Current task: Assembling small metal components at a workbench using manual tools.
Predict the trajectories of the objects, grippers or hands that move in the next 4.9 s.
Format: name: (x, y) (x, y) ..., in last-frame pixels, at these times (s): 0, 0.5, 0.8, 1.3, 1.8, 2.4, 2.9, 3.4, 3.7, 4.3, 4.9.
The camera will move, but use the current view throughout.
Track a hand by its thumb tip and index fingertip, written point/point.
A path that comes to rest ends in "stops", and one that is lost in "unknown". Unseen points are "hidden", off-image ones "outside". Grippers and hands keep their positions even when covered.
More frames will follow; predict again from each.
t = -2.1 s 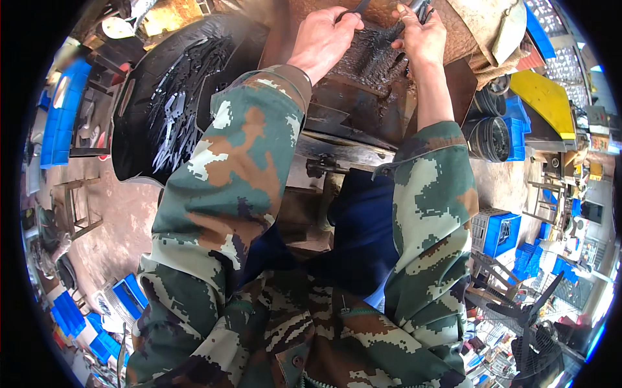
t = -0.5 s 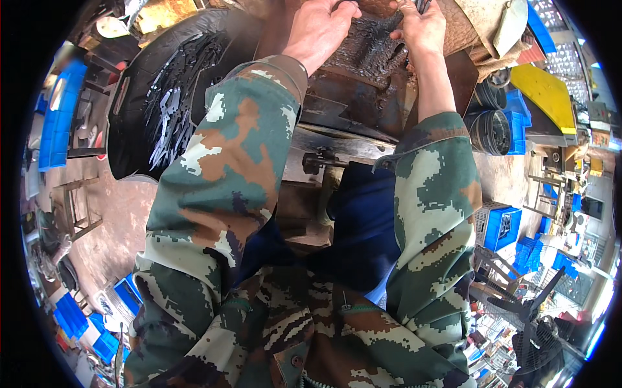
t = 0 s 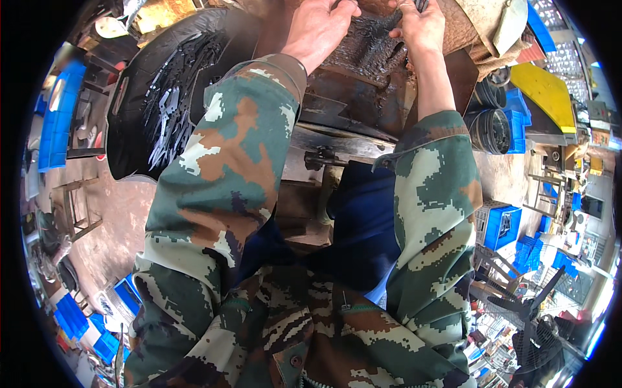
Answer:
metal clamp lever with tube handle: (398, 16) (397, 17) (398, 17) (397, 17) (395, 18) (397, 19) (398, 22) (396, 21) (396, 22) (389, 14) outside
dark metal scissor blade: (341, 3) (338, 5) (338, 6) (337, 6) (336, 7) hidden hidden hidden hidden hidden (379, 6)

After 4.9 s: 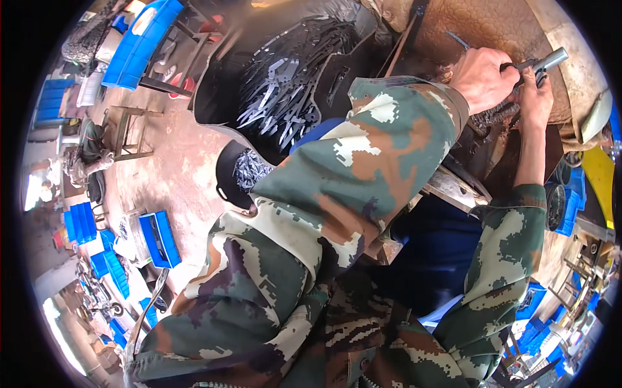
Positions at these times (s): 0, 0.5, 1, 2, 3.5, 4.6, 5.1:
metal clamp lever with tube handle: (542, 63) (545, 105) (446, 203) (452, 200) (452, 200) (540, 158) (544, 73)
bunch of dark metal blades: (537, 80) (537, 121) (532, 127) (521, 140) (523, 160) (533, 168) (534, 104)
dark metal scissor blade: (509, 66) (512, 60) (475, 71) (496, 74) (462, 97) hidden hidden
dark metal scissor blade: (459, 41) (459, 41) (477, 59) (510, 99) hidden hidden hidden
left hand: (512, 76)/(509, 73) (509, 74)/(500, 67) (473, 81)/(463, 75) (505, 99)/(501, 108) (460, 82)/(456, 79) (476, 56)/(473, 53) (489, 62)/(485, 60)
right hand: (524, 62)/(522, 70) (518, 100)/(515, 100) (457, 190)/(448, 170) (525, 111)/(521, 104) (548, 134)/(537, 137) (506, 135)/(511, 126) (533, 72)/(529, 73)

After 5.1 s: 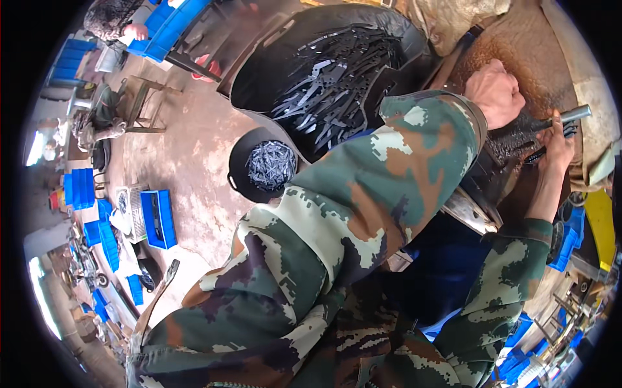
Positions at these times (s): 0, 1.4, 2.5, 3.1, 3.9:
bunch of dark metal blades: (552, 144) (554, 143) (555, 140) (556, 130) (560, 133)
dark metal scissor blade: hidden hidden hidden (517, 77) (546, 128)
dark metal scissor blade: hidden hidden hidden (522, 75) (548, 126)
left hand: (520, 99)/(516, 96) (300, 55)/(301, 52) (326, 40)/(329, 44) (497, 75)/(495, 79) (537, 136)/(535, 125)

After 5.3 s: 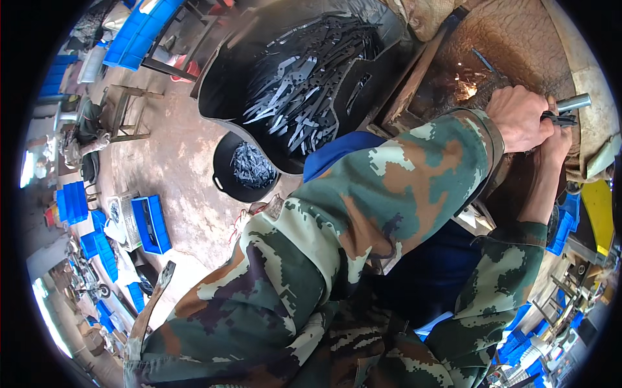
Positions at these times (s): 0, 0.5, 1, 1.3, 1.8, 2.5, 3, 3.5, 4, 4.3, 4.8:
metal clamp lever with tube handle: (566, 105) (566, 98) hidden hidden hidden (559, 120) (463, 230) stops
bunch of dark metal blades: (564, 121) (559, 110) (537, 134) (539, 133) (539, 132) (543, 139) (536, 159) (527, 181) (529, 179) (534, 177) (534, 185)
dark metal scissor blade: (485, 62) hidden hidden hidden hidden hidden hidden hidden (510, 114) (516, 126) (509, 140)
dark metal scissor blade: (552, 117) (546, 103) hidden hidden hidden (527, 78) (516, 82) (479, 113) (513, 107) (529, 122) (492, 102)
dark metal scissor blade: (554, 115) (549, 103) hidden hidden hidden (531, 81) (523, 85) (483, 111) (517, 106) (534, 122) (496, 99)
left hand: (544, 125)/(536, 119) (545, 111)/(533, 100) (544, 112)/(527, 102) (546, 115)/(531, 105) (544, 113)/(528, 103) (546, 96)/(534, 83) (523, 98)/(512, 89) (470, 114)/(467, 106) (508, 119)/(503, 122) (528, 139)/(519, 142) (487, 105)/(479, 111)
right hand: (552, 102)/(548, 99) (546, 102)/(544, 96) (548, 96)/(544, 100) (550, 98)/(547, 103) (549, 96)/(544, 99) (545, 109)/(538, 109) (464, 211)/(466, 195) (514, 175)/(508, 168) (541, 153)/(535, 146) (545, 151)/(541, 142) (549, 160)/(538, 153)

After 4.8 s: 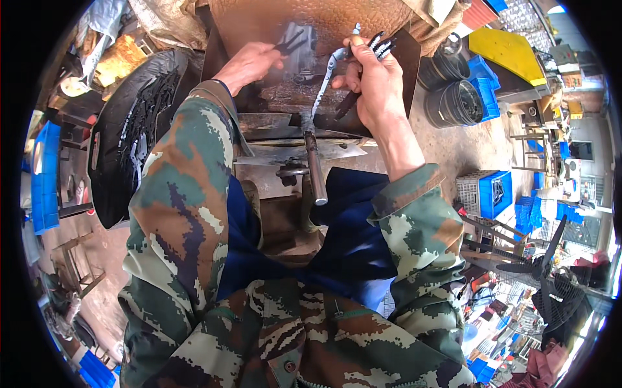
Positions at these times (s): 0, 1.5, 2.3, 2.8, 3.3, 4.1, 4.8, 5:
metal clamp lever with tube handle: (315, 169) (315, 169) (316, 168) (318, 167) (340, 16) (324, 16) hidden hidden
bunch of dark metal blades: (363, 74) (364, 82) (329, 129) (326, 153) (355, 56) (355, 3) (344, 47) (346, 49)
dark metal scissor blade: (290, 47) (289, 69) (279, 67) (279, 67) (279, 67) (279, 67) hidden hidden
dark metal scissor blade: (287, 42) (275, 67) (270, 44) (267, 36) (267, 4) (378, 66) (509, 304) (515, 296)
left hand: (281, 54)/(282, 64) (271, 70)/(278, 65) (261, 55)/(259, 60) (260, 46)/(257, 53) (261, 18)/(265, 22) (406, 101)/(392, 89) (433, 371)/(397, 329) (429, 364)/(397, 329)
right hand: (356, 40)/(343, 46) (377, 42)/(365, 46) (321, 130)/(316, 117) (324, 158)/(306, 143) (329, 27)/(334, 27) outside outside outside

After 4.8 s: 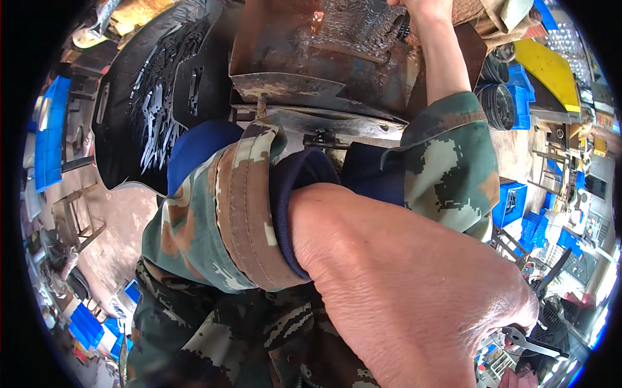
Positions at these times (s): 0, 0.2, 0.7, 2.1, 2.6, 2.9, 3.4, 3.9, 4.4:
bunch of dark metal blades: (405, 25) (407, 28) (403, 27) outside outside outside outside stops
dark metal scissor blade: (530, 343) (536, 337) (536, 331) outside outside outside hidden hidden hidden
left hand: outside/(424, 345) (450, 386)/(423, 345) (454, 364)/(430, 340) outside outside outside outside stops

